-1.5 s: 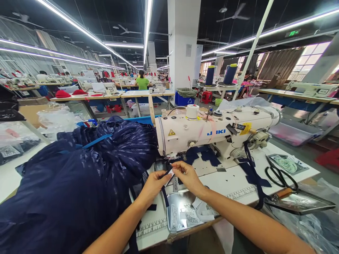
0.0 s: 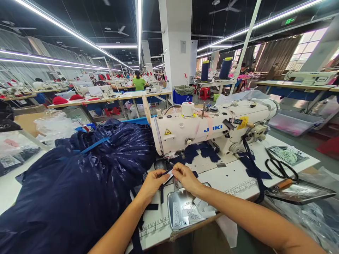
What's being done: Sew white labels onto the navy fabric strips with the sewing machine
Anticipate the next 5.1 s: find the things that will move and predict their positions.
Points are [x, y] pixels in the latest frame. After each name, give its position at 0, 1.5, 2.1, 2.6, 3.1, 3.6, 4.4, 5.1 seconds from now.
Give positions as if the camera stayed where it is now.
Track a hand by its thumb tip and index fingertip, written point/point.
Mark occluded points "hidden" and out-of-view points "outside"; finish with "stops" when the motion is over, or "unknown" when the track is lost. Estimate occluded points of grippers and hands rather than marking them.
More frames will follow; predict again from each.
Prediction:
navy fabric strip: [164, 178] [170, 173] [168, 178] [169, 175] [170, 176] [170, 177] [170, 168] [170, 167]
left hand: [173, 175]/[171, 178] [170, 174]/[168, 179] [167, 179]/[165, 184] [167, 177]/[167, 180] [169, 179]/[169, 179] [167, 181]/[166, 183] [169, 177]/[172, 178] [170, 171]/[172, 174]
right hand: [171, 171]/[175, 175] [184, 172]/[183, 173] [175, 174]/[176, 174] [175, 171]/[176, 176] [174, 172]/[174, 176] [177, 180]/[172, 179] [181, 169]/[171, 166] [182, 166]/[171, 164]

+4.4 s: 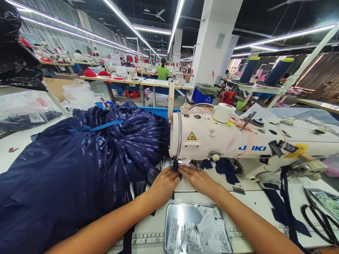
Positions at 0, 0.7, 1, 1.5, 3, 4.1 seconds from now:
left hand: [174, 182]/[177, 184] [176, 176]/[178, 180] [176, 175]/[177, 179] [161, 174]/[167, 173] [168, 185]/[176, 177] [165, 170]/[174, 168]
right hand: [188, 176]/[178, 170] [191, 173]/[179, 166] [188, 171]/[178, 166] [183, 177]/[180, 170] [183, 180]/[178, 176] [181, 175]/[178, 166]

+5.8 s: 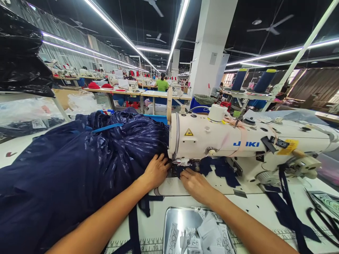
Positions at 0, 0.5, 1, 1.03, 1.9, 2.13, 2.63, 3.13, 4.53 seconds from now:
navy fabric strip: [173, 171] [173, 172] [169, 169] [169, 169] [143, 195] [143, 201] hidden hidden hidden
navy fabric strip: hidden hidden hidden hidden hidden hidden outside hidden [164, 194]
bundle of navy garments: [87, 175] [87, 175] [87, 175] [87, 175] [87, 175] [87, 175] [51, 202] [82, 173] [82, 173]
left hand: [167, 169]/[170, 166] [168, 167]/[170, 165] [167, 167]/[168, 166] [167, 167]/[168, 166] [136, 183]/[143, 178] [140, 184]/[141, 183] [139, 253]/outside [167, 178]/[165, 180] [172, 185]/[171, 187]
right hand: [187, 181]/[183, 184] [182, 180]/[180, 182] [187, 173]/[186, 173] [186, 173]/[186, 173] [174, 204]/[167, 211] [164, 194]/[156, 191] [135, 166]/[142, 154] [151, 166]/[152, 162] [191, 192]/[193, 204]

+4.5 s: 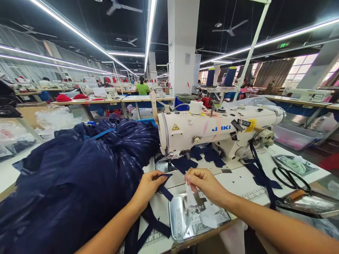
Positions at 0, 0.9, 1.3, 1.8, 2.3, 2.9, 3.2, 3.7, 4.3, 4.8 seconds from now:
navy fabric strip: [164, 186] [160, 189] [160, 189] [163, 189] [171, 164] [171, 171] [172, 174] [167, 178] [171, 181] [170, 182]
white label: [190, 192] [163, 180] [163, 174] [166, 178] hidden hidden hidden hidden hidden hidden
left hand: [170, 177]/[169, 179] [169, 174]/[167, 180] [170, 175]/[169, 177] [171, 176]/[169, 180] [168, 165]/[167, 172] [168, 172]/[168, 179] [170, 176]/[168, 182] [163, 181]/[162, 185] [169, 183]/[167, 188] [167, 184]/[167, 188]
right hand: [186, 176]/[189, 186] [175, 169]/[168, 173] [166, 171]/[171, 176] [191, 175]/[188, 173] [196, 183]/[196, 184] [199, 156]/[201, 160] [202, 162]/[201, 166] [174, 174]/[173, 178] stops

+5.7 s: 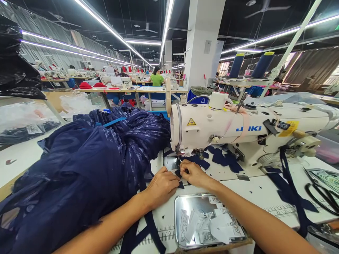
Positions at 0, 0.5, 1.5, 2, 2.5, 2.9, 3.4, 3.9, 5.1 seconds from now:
navy fabric strip: [179, 179] [177, 174] [175, 177] [180, 165] [180, 163] stops
left hand: [176, 185]/[177, 189] [173, 175]/[172, 180] [170, 186]/[170, 187] [179, 175]/[181, 178] [178, 171]/[182, 175] [179, 169]/[181, 174] [174, 170]/[178, 173] [172, 168]/[178, 165] [171, 173]/[179, 169]
right hand: [182, 173]/[183, 177] [182, 172]/[183, 177] [184, 181]/[179, 180] [189, 169]/[180, 166] [191, 168]/[180, 163] [191, 166]/[180, 161] [188, 165]/[181, 161] [185, 171]/[180, 168] [186, 170]/[180, 168]

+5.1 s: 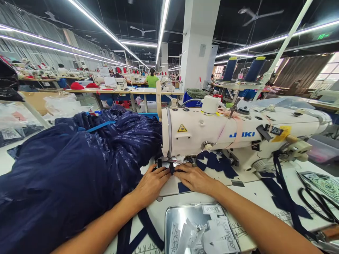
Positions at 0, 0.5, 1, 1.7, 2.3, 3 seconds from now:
navy fabric strip: [172, 169] [171, 170] [168, 170] [171, 170] [171, 170] [159, 164]
left hand: [163, 181]/[172, 176] [161, 176]/[172, 171] [162, 172]/[163, 166] [165, 168]/[168, 164] [166, 166]/[167, 163] [159, 180]/[162, 180]
right hand: [180, 178]/[173, 176] [177, 179]/[173, 171] [177, 178]/[179, 171] [185, 178]/[184, 181] [184, 177]/[180, 179] [189, 167]/[188, 171]

